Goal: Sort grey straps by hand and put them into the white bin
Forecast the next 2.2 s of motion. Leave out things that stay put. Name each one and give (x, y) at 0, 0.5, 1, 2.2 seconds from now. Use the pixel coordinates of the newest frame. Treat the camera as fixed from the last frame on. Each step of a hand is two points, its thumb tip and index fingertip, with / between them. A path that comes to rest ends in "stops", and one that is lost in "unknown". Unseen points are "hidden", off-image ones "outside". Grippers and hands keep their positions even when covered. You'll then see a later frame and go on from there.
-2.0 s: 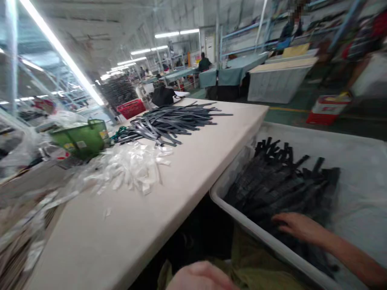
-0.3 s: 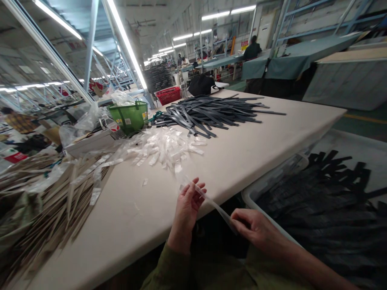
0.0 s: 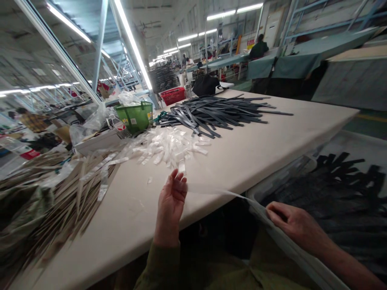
clear plastic sleeve: (215, 191) (216, 204) (215, 234) (226, 208)
left hand: (172, 174)/(175, 172) (225, 211)/(236, 201) (241, 236)/(260, 233) (236, 233)/(237, 244)
right hand: (265, 210)/(269, 221) (249, 219)/(239, 235) (225, 212)/(219, 213) (211, 167)/(211, 176)

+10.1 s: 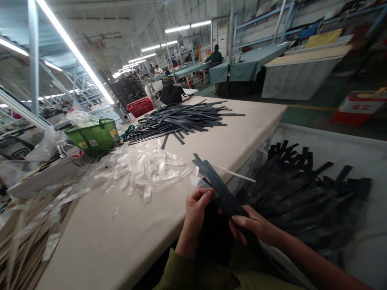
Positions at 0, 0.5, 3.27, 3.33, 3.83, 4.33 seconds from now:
bundle of dark grey straps: (230, 203) (231, 201) (223, 200) (225, 200) (210, 194) (178, 202)
clear plastic sleeve: (201, 182) (181, 163) hidden hidden hidden hidden
clear plastic sleeve: hidden hidden (135, 206) (135, 206) (139, 209) (152, 208)
left hand: (212, 192)/(213, 192) (196, 169)/(195, 169) (118, 231)/(117, 229) (133, 223)/(129, 216) (154, 223)/(158, 222) (166, 223)/(169, 220)
right hand: (231, 216)/(224, 219) (235, 215)/(230, 228) (224, 223)/(228, 228) (226, 222)/(231, 229) (201, 209)/(204, 215) (176, 228)/(182, 222)

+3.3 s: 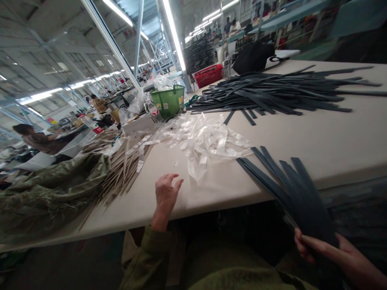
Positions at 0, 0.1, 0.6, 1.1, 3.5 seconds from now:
bundle of dark grey straps: (305, 209) (311, 211) (294, 194) (241, 183) (305, 246)
clear plastic sleeve: (193, 168) (193, 168) (199, 171) (211, 176) (201, 169)
left hand: (179, 179)/(178, 177) (190, 179)/(188, 172) (208, 188)/(213, 189) (221, 194)/(225, 193) (217, 176)/(219, 182)
right hand: (298, 233)/(298, 240) (304, 235)/(304, 244) (275, 203)/(272, 211) (234, 204)/(239, 202) outside/(312, 284)

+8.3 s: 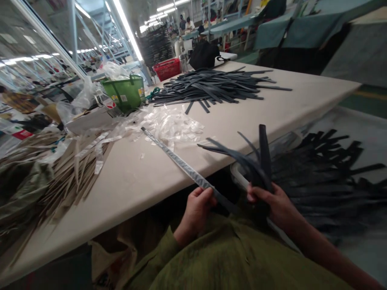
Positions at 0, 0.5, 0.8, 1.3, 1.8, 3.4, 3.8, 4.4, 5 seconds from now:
bundle of dark grey straps: (259, 177) (255, 189) (240, 180) (294, 194) (349, 185) (364, 224) (369, 207) (226, 182) (272, 160)
single dark grey strap: (203, 183) (208, 187) (204, 179) (203, 203) (253, 193) hidden hidden hidden hidden
clear plastic sleeve: (180, 163) (185, 165) (184, 163) (203, 203) (253, 193) hidden hidden hidden hidden
left hand: (214, 189)/(214, 191) (217, 191)/(217, 187) (215, 189)/(216, 184) (172, 144)/(173, 139) (237, 207)/(240, 202) (217, 196)/(212, 185) (211, 199)/(209, 191) (214, 183)/(221, 190) (204, 153)/(206, 147)
right hand: (252, 187)/(249, 189) (233, 210)/(231, 203) (226, 201)/(226, 196) (275, 205)/(266, 209) (323, 191)/(305, 190) (360, 185)/(363, 197) (348, 177)/(326, 179) (228, 207)/(230, 217) (263, 169)/(258, 177)

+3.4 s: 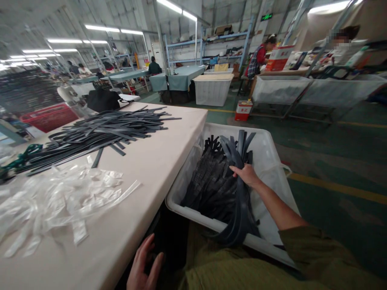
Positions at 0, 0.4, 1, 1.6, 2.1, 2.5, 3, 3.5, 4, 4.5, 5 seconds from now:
bundle of dark grey straps: (242, 189) (235, 183) (156, 235) (179, 185) (181, 190) (146, 217) (124, 242) (128, 227) (168, 211) (180, 220) (182, 218)
clear plastic sleeve: (122, 197) (122, 197) (122, 197) (122, 197) (116, 225) (108, 261) (138, 281) (138, 266) (74, 267) (70, 269) (76, 269)
left hand: (159, 253)/(154, 238) (155, 262)/(153, 248) (137, 255)/(153, 249) (123, 211)/(124, 201) (139, 208)/(142, 204) (129, 273)/(137, 265) outside/(145, 282) (145, 272)/(148, 281) (104, 252)/(114, 249) (101, 243)/(108, 242) (102, 249)/(114, 237)
right hand: (230, 167)/(234, 173) (220, 171)/(216, 175) (166, 267)/(177, 271) (176, 199)/(180, 205) (176, 197)/(176, 202) (139, 239)/(133, 241) (124, 264)/(125, 272) (122, 264)/(134, 262) (160, 231)/(169, 241) (175, 251)/(183, 252) (176, 243)/(182, 244)

